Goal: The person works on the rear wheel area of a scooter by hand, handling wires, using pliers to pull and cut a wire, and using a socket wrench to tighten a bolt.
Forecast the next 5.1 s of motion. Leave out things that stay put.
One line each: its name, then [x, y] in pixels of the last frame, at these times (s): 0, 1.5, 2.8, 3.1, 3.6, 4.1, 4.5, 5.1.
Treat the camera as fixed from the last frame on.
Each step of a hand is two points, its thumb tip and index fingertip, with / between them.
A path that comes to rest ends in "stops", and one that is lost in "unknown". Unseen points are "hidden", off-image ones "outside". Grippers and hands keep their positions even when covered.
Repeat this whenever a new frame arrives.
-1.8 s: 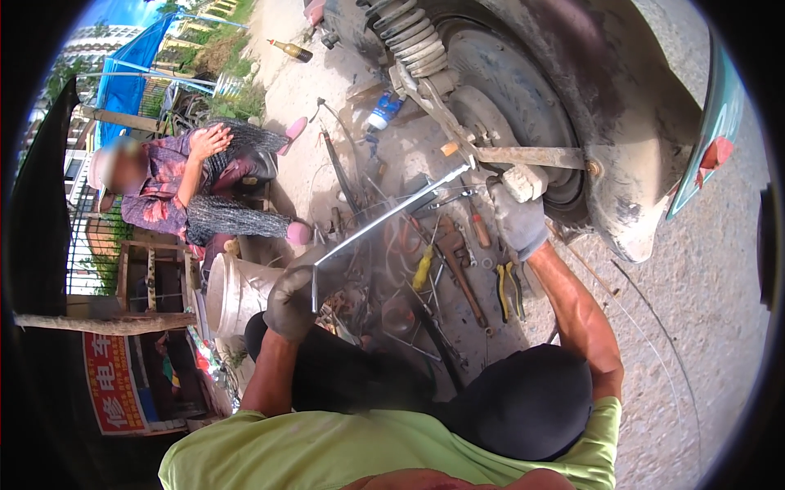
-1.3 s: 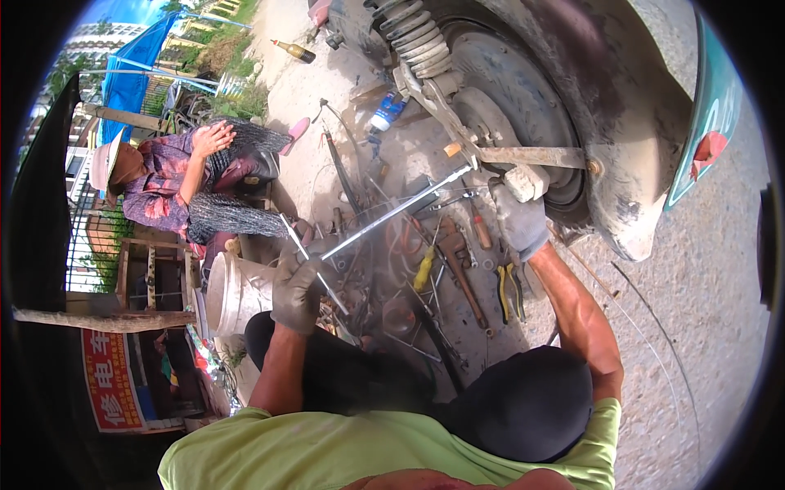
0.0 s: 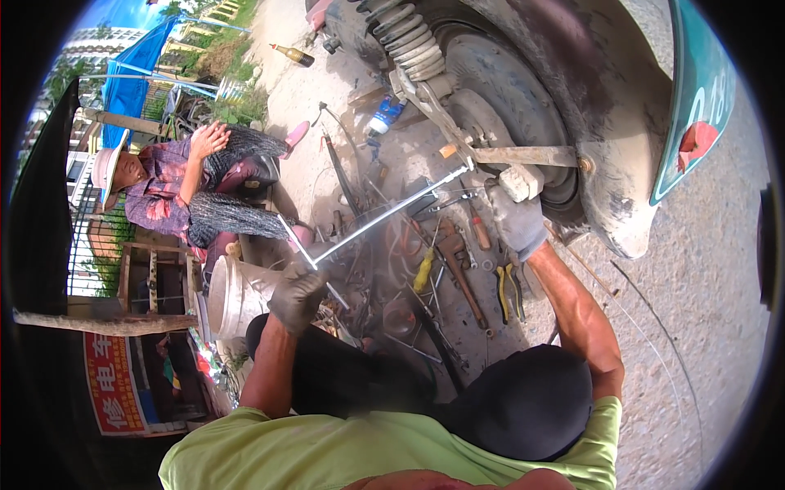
T-handle socket wrench: [390, 213] [392, 211] [395, 243] [421, 301] [426, 312] stops
yellow and black pliers: [508, 283] [508, 283] [508, 283] [508, 283] [508, 283] [517, 296] [508, 275] [501, 239]
thin steel brake cable wire: [632, 321] [632, 321] [632, 321] [632, 321] [632, 321] [613, 303] [629, 320] [620, 309]
left hand: [324, 269]/[328, 248] [317, 264]/[330, 238] [319, 259]/[327, 266] [377, 307]/[379, 302] [457, 222]/[452, 209] [517, 191]/[535, 190] [479, 226]/[490, 227] [486, 244]/[491, 242]
right hand: [490, 209]/[485, 187] [491, 203]/[486, 186] [492, 207]/[489, 188] [521, 221]/[506, 213] [506, 303]/[508, 259] [533, 295]/[523, 271] [515, 306]/[507, 277] [511, 275]/[508, 237]

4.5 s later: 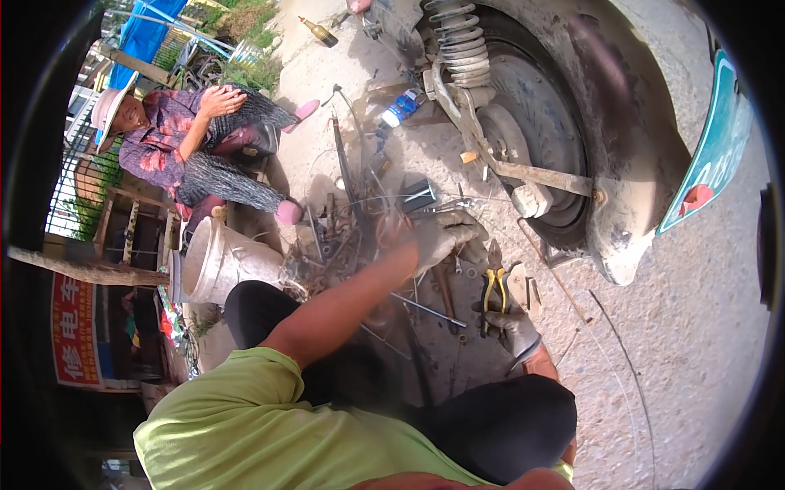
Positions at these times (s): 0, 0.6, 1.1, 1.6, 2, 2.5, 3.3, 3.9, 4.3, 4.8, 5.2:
T-handle socket wrench: [420, 306] [420, 306] [420, 306] [420, 306] [420, 306] [420, 306] [388, 245] [395, 236] [398, 218] [404, 214] [405, 212]
yellow and black pliers: [494, 284] [496, 249] [500, 248] stops
left hand: [473, 233]/[482, 236] [477, 251]/[481, 250] [471, 210]/[472, 196] [497, 185]/[483, 146] [486, 184]/[474, 148] [435, 254]/[432, 246] [383, 279]/[396, 270] [326, 237]/[355, 260] [303, 250]/[315, 282] [311, 249]/[321, 266] [316, 250]/[328, 264]
right hand: [492, 315]/[488, 286] [494, 285]/[496, 249] [493, 284]/[489, 266] [501, 283]/[498, 264] [491, 284]/[494, 259] [502, 279]/[499, 270] [499, 280]/[497, 267] stops

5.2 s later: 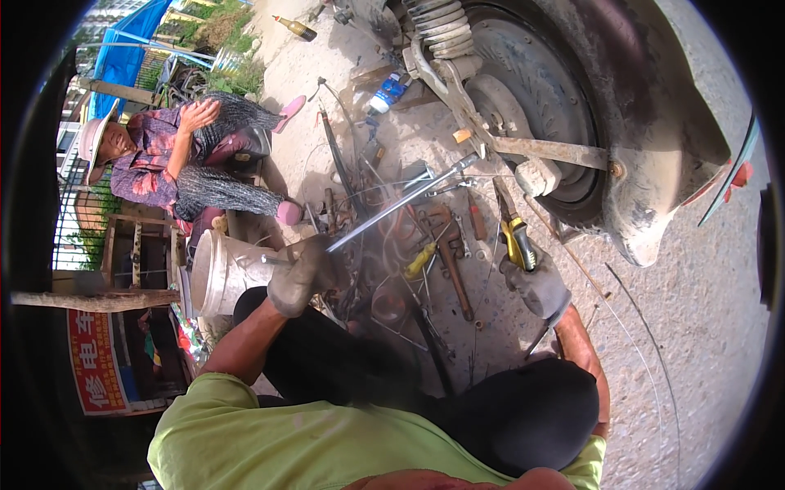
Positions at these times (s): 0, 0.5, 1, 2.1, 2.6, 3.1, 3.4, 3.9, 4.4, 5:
T-handle socket wrench: [399, 206] [403, 214] [402, 202] [447, 244] stops
yellow and black pliers: [513, 233] [510, 234] [509, 232] [519, 231] [516, 233] [511, 235] [506, 236] [505, 238] [517, 232] [541, 226]
thin steel brake cable wire: [618, 321] [618, 321] [618, 321] [618, 321] [618, 321] [618, 321] [618, 321] [618, 321] [618, 321] [539, 153]
left hand: [311, 255]/[328, 267] [348, 282]/[352, 285] [310, 216]/[325, 257] [481, 169]/[445, 119] [475, 157]/[467, 129] [471, 149]/[463, 117] [463, 152]/[453, 128] [444, 131]/[451, 119] [473, 127]/[491, 123] [498, 98]/[509, 91]
right hand: [507, 266]/[504, 254] [504, 267]/[503, 261] [502, 267]/[498, 247] [515, 268]/[512, 256] [512, 271]/[509, 255] [507, 272]/[508, 261] [504, 273]/[506, 258] [500, 272]/[496, 259] [504, 263]/[503, 244] [526, 259]/[528, 253]

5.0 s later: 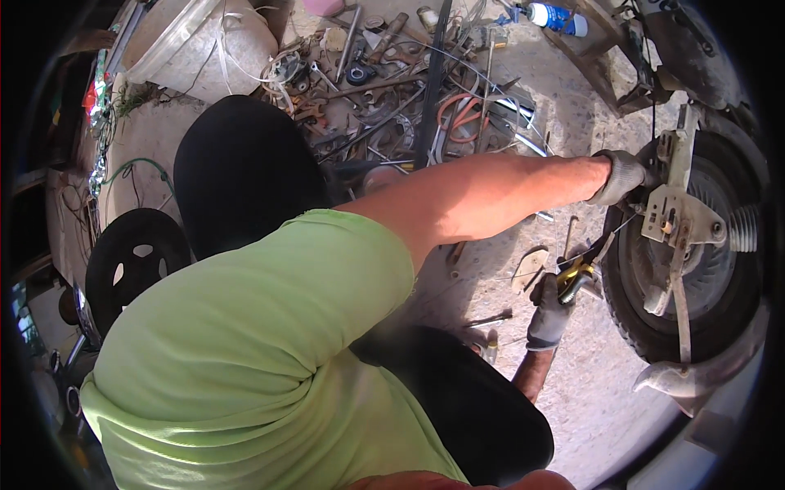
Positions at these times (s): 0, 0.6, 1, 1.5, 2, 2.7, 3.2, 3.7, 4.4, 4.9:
thin steel brake cable wire: [623, 224] [622, 226] [629, 234] [629, 240] [625, 237] [622, 244] [625, 238] [611, 225] [619, 230] [619, 228]
left hand: [656, 181]/[663, 186] [659, 176]/[664, 190] [662, 177]/[666, 181] [652, 215]/[651, 218] [650, 199]/[654, 210] [648, 195]/[645, 210] [644, 197]/[626, 203] [595, 126]/[600, 151] [658, 152]/[659, 172] [655, 151]/[659, 185]
right hand: [550, 275]/[552, 271] [548, 275]/[564, 260] [551, 279]/[557, 278] [550, 277]/[550, 281] [549, 278]/[552, 277] [549, 284]/[562, 273] [550, 283]/[554, 282] [542, 275]/[550, 258] stops

